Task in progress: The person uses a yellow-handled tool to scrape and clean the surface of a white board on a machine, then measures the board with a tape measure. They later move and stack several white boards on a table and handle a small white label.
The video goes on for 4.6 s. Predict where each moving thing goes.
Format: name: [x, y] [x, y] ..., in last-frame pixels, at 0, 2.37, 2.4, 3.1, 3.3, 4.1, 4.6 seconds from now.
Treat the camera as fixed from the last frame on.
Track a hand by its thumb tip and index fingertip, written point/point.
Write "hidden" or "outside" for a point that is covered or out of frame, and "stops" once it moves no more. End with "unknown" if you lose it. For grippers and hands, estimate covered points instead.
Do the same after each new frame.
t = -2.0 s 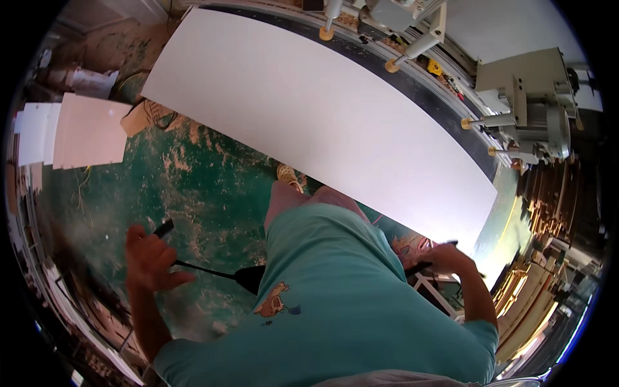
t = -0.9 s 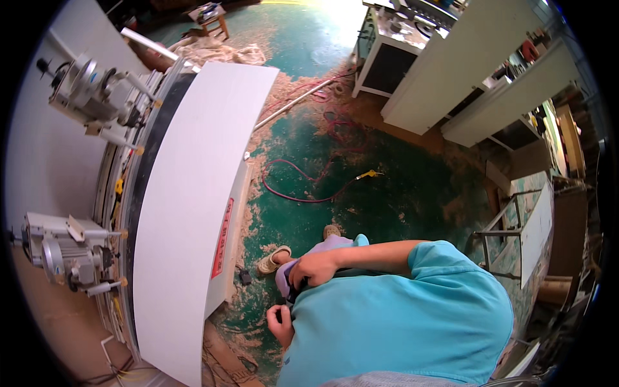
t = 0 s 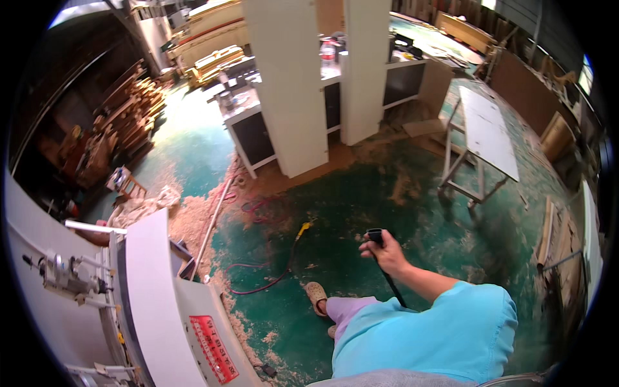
left hand: [276, 377]/[279, 373] [273, 182]/[289, 184] [274, 182]/[291, 183] [256, 163]/[253, 168] [251, 163]/[250, 167] [255, 177]/[255, 187] [300, 234]/[298, 235]
right hand: [369, 241]/[369, 236] [300, 171]/[288, 175] [300, 169]/[290, 173] [281, 159]/[275, 159] [278, 158]/[270, 158] [278, 150]/[261, 159] [323, 186]/[322, 186]

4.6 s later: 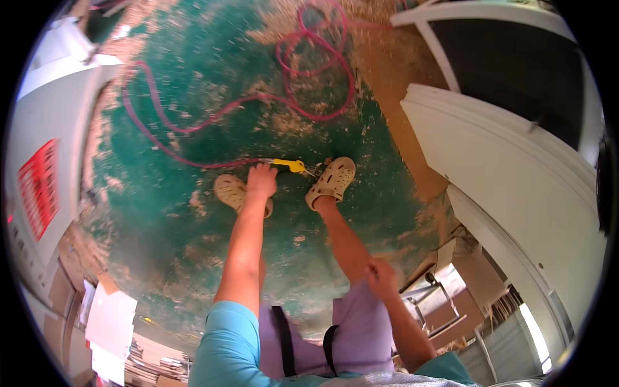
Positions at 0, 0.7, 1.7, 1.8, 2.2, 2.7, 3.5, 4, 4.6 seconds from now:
yellow air blow gun with pink hose: [293, 165] [193, 272] hidden hidden hidden hidden hidden hidden hidden
left hand: [271, 176]/[270, 169] [218, 348]/[189, 311] unknown
right hand: [368, 270]/[369, 264] [173, 331]/[172, 284] unknown

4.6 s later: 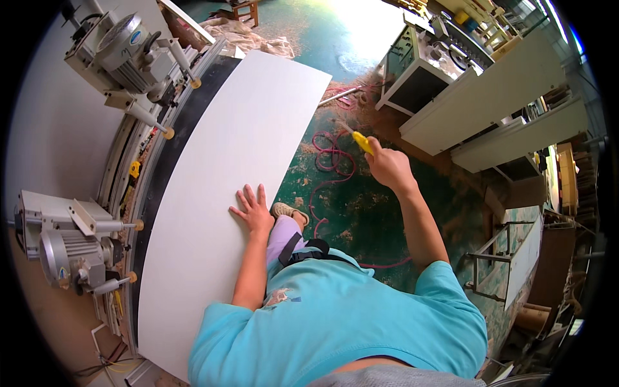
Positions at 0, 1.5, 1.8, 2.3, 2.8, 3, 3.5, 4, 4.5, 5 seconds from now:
yellow air blow gun with pink hose: [363, 142] [278, 208] [294, 205] [327, 170] [350, 198] [359, 204] [356, 203] [323, 182] [306, 179] [315, 230]
flat metal scraper blade: hidden [237, 127] [232, 89] [262, 72] [275, 80] [281, 83] [297, 92] [238, 59] [272, 69] [310, 83]
left hand: [265, 212]/[258, 186] [286, 200]/[283, 210] [304, 198]/[298, 204] [333, 160]/[332, 169] [354, 189]/[351, 195] [363, 194]/[362, 201] [362, 192]/[362, 202] [329, 171]/[332, 181] [313, 167]/[313, 180] [322, 220]/[322, 228]
right hand: [369, 155]/[372, 142] [244, 123]/[242, 124] [239, 86]/[240, 86] [263, 65]/[263, 66] [321, 84]/[320, 86] [349, 94]/[347, 94] [303, 88]/[301, 89] [242, 52]/[240, 54] [347, 85]/[344, 86] [316, 77]/[315, 79]

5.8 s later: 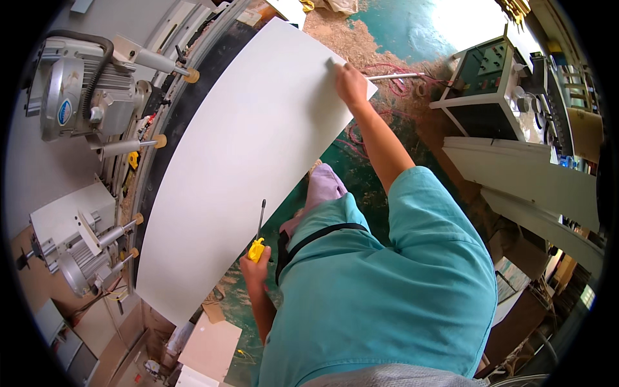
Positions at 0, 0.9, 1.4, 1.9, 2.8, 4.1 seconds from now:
yellow air blow gun with pink hose: [255, 251] [246, 252] [228, 275] [225, 287] [205, 299] [194, 346]
flat metal scraper blade: [333, 65] [296, 153] [267, 182] [298, 149] [272, 190] [205, 278]
left hand: [267, 247]/[262, 252] [258, 251]/[252, 256] [238, 275]/[234, 277] [233, 289]/[231, 290] [213, 301]/[209, 299] [198, 347]/[197, 346]
right hand: [337, 72]/[333, 67] [311, 159]/[310, 157] [282, 188]/[281, 187] [303, 161]/[303, 154] [281, 201]/[276, 190] [212, 283]/[212, 280]

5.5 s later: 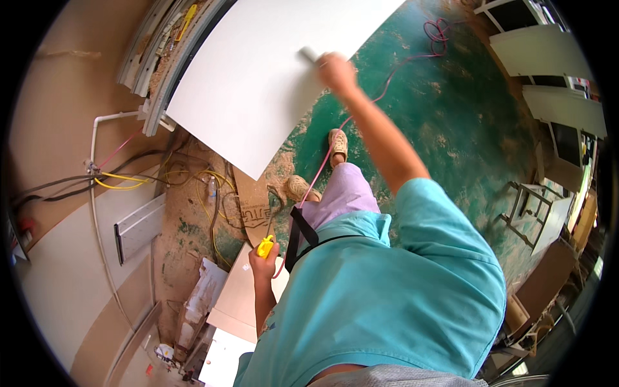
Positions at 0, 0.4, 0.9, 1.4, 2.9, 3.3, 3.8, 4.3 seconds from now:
yellow air blow gun with pink hose: [265, 248] [265, 260] [252, 271] [262, 275] [428, 107] [356, 10] outside outside
flat metal scraper blade: [309, 56] [253, 78] [248, 92] [238, 119] [522, 58] outside outside outside
left hand: [276, 244]/[272, 246] [275, 256]/[274, 259] [260, 269]/[258, 268] [269, 272]/[268, 273] [435, 122]/[423, 112] [367, 11]/[362, 24] outside outside
right hand: [325, 66]/[323, 64] [271, 82]/[267, 81] [262, 94]/[260, 93] [249, 120]/[247, 120] [519, 65]/[518, 64] [445, 16]/[443, 14] outside outside

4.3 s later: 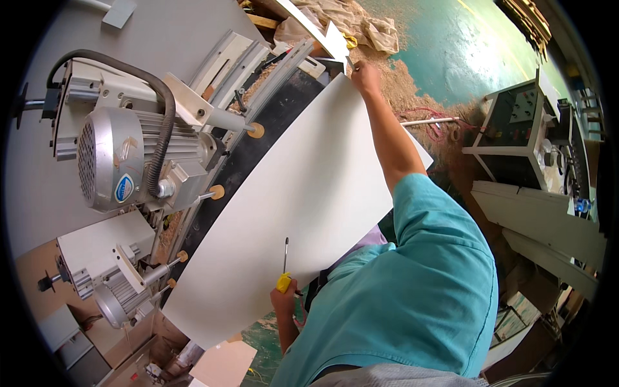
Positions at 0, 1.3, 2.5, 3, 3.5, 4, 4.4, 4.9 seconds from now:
yellow air blow gun with pink hose: [283, 283] [266, 355] [211, 361] [213, 362] [217, 366] [224, 365] [223, 368] [229, 369]
flat metal scraper blade: [350, 64] [214, 218] [165, 302] [194, 331] [182, 315] [185, 315] [171, 310] [208, 340]
left hand: [293, 280]/[294, 285] [270, 353]/[274, 354] [212, 361]/[216, 362] [213, 362]/[217, 363] [217, 366]/[221, 366] [224, 366]/[228, 366] [223, 367]/[227, 367] [230, 370]/[233, 370]
right hand: [356, 70]/[354, 67] [217, 221]/[214, 214] [168, 305]/[164, 301] [193, 327]/[189, 328] [184, 317]/[184, 315] [189, 317]/[187, 314] [174, 310]/[173, 307] [212, 341]/[210, 339]

